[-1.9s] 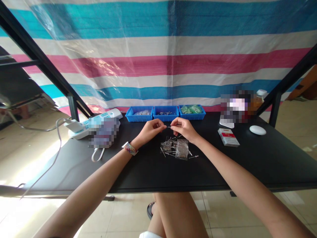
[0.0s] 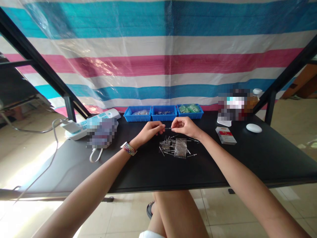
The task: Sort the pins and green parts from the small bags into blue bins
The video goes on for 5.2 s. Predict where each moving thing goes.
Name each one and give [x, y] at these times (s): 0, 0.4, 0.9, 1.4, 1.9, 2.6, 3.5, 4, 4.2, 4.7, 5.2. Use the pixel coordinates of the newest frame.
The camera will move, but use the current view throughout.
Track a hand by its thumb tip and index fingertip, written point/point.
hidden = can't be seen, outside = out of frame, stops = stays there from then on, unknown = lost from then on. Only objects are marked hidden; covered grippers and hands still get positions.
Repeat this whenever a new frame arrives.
metal pin: [168, 128] [169, 127] [167, 126] [168, 126] [171, 118] hidden hidden hidden hidden hidden hidden
left hand: [166, 126]/[163, 133] [168, 128]/[164, 130] [166, 125]/[162, 131] [167, 128]/[163, 129] [163, 126]/[161, 127] [164, 134]/[167, 133] [166, 127]/[162, 128] [165, 127]/[162, 129] [165, 127]/[162, 128] [163, 134]/[165, 134] [162, 137]/[166, 137]
right hand: [171, 131]/[173, 129] [171, 128]/[173, 127] [170, 128]/[173, 126] [171, 126]/[173, 125] [174, 119]/[176, 118] [175, 136]/[172, 136] [169, 125]/[171, 125] [170, 125]/[172, 124] [170, 126]/[172, 124] [175, 119]/[172, 119] [172, 124]/[169, 124]

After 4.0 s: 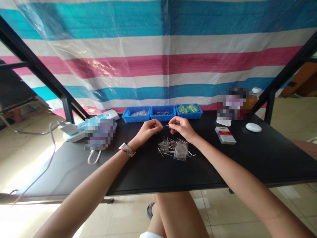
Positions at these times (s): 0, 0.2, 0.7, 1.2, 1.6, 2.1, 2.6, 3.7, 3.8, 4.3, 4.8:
metal pin: hidden hidden hidden hidden hidden [161, 130] [164, 127] [165, 125] [165, 125] [166, 125] hidden
left hand: [164, 127]/[161, 129] [164, 128]/[161, 129] [162, 135]/[164, 135] [161, 137]/[164, 138] [156, 133]/[161, 133] [156, 132]/[157, 132] [163, 128]/[161, 127] [163, 125]/[161, 129] [164, 126]/[161, 129] [164, 127]/[161, 127] [161, 126]/[161, 128]
right hand: [168, 126]/[170, 125] [169, 126]/[171, 125] [173, 120]/[171, 119] [171, 125]/[168, 125] [171, 124]/[168, 125] [169, 125]/[168, 126] [166, 127]/[167, 128] [167, 125]/[170, 124] [168, 126]/[170, 124] [169, 125]/[171, 125] [175, 118]/[172, 116]

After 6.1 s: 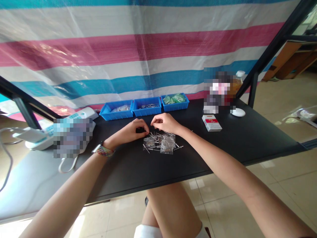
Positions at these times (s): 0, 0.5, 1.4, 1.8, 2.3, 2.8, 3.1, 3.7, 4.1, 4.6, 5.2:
metal pin: [150, 134] [148, 120] [149, 119] [149, 120] [149, 120] hidden hidden hidden hidden hidden hidden
metal pin: hidden hidden hidden hidden hidden hidden [152, 134] [143, 122] [147, 121] stops
left hand: [149, 134]/[147, 133] [146, 121]/[143, 122] [146, 119]/[145, 124] [147, 122]/[145, 124] [148, 122]/[144, 125] [150, 128]/[151, 128] [152, 133]/[152, 133] [144, 119]/[143, 121] [148, 124]/[147, 120] [144, 117]/[143, 125] [145, 122]/[143, 123]
right hand: [155, 126]/[152, 127] [149, 121]/[151, 123] [150, 119]/[153, 118] [151, 119]/[153, 119] [152, 120]/[154, 118] [156, 108]/[156, 106] [156, 113]/[155, 114] [153, 117]/[152, 118] [146, 123]/[150, 123] [150, 119]/[153, 117] [151, 119]/[154, 118]

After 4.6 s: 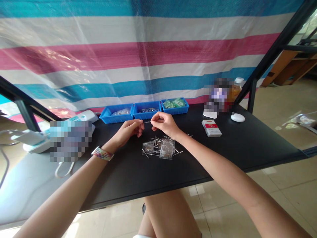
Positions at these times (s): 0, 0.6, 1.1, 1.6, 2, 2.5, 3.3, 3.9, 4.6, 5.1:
metal pin: hidden hidden hidden [151, 128] [148, 124] [148, 123] [149, 122] [148, 122] [153, 120] hidden
left hand: [144, 121]/[143, 129] [145, 126]/[143, 128] [153, 140]/[155, 139] [149, 131]/[146, 130] [148, 124]/[145, 126] [147, 125]/[145, 126] [146, 125]/[145, 126] [147, 124]/[144, 127] [148, 129]/[145, 131] [153, 138]/[153, 139]
right hand: [150, 123]/[153, 122] [151, 124]/[154, 122] [157, 117]/[154, 116] [152, 123]/[152, 125] [149, 124]/[152, 122] [150, 122]/[152, 122] [152, 121]/[154, 121] [152, 123]/[154, 121] [153, 119]/[157, 119] [161, 114]/[158, 114]

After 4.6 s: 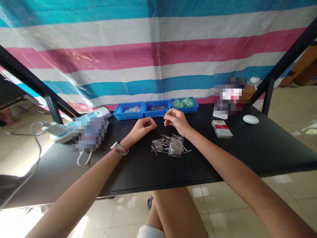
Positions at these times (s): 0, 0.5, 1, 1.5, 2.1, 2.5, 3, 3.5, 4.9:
small clear plastic bag: [158, 144] [158, 144] [158, 144] [158, 144] [158, 144] [158, 144] [157, 140] [156, 122] hidden
metal pin: [155, 151] [155, 151] [155, 151] [155, 151] [155, 151] [155, 151] [155, 151] [155, 151] [149, 155]
left hand: [158, 126]/[155, 128] [162, 135]/[162, 136] [157, 123]/[155, 124] [154, 120]/[154, 123] [157, 122]/[155, 123] [158, 135]/[156, 136] [159, 138]/[155, 138] [156, 120]/[152, 122] [132, 108]/[132, 106]
right hand: [163, 117]/[167, 117] [170, 112]/[168, 112] [159, 120]/[162, 121] [160, 121]/[163, 119] [161, 121]/[164, 120] [166, 113]/[166, 109] [165, 117]/[163, 118] [157, 123]/[159, 122] [148, 157]/[149, 160]

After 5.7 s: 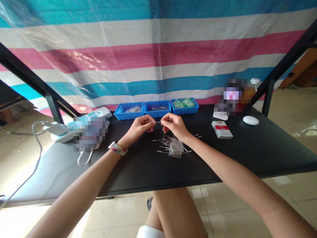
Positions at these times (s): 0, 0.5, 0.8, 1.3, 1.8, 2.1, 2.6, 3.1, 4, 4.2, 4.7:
metal pin: hidden hidden hidden hidden [158, 142] [158, 142] [158, 142] [158, 142] hidden hidden [154, 136]
left hand: [158, 123]/[155, 125] [157, 122]/[154, 127] [157, 124]/[154, 125] [159, 139]/[160, 138] [155, 133]/[160, 130] [158, 124]/[157, 124] [157, 121]/[154, 124] [157, 122]/[154, 125] [152, 135]/[153, 135] [151, 137]/[154, 135] [153, 132]/[155, 131]
right hand: [161, 122]/[162, 122] [162, 124]/[164, 122] [161, 123]/[165, 122] [167, 115]/[165, 112] [163, 123]/[160, 122] [161, 122]/[161, 122] [160, 121]/[162, 120] [161, 121]/[164, 120] [166, 116]/[165, 117] [166, 117]/[165, 117] [165, 119]/[163, 119]

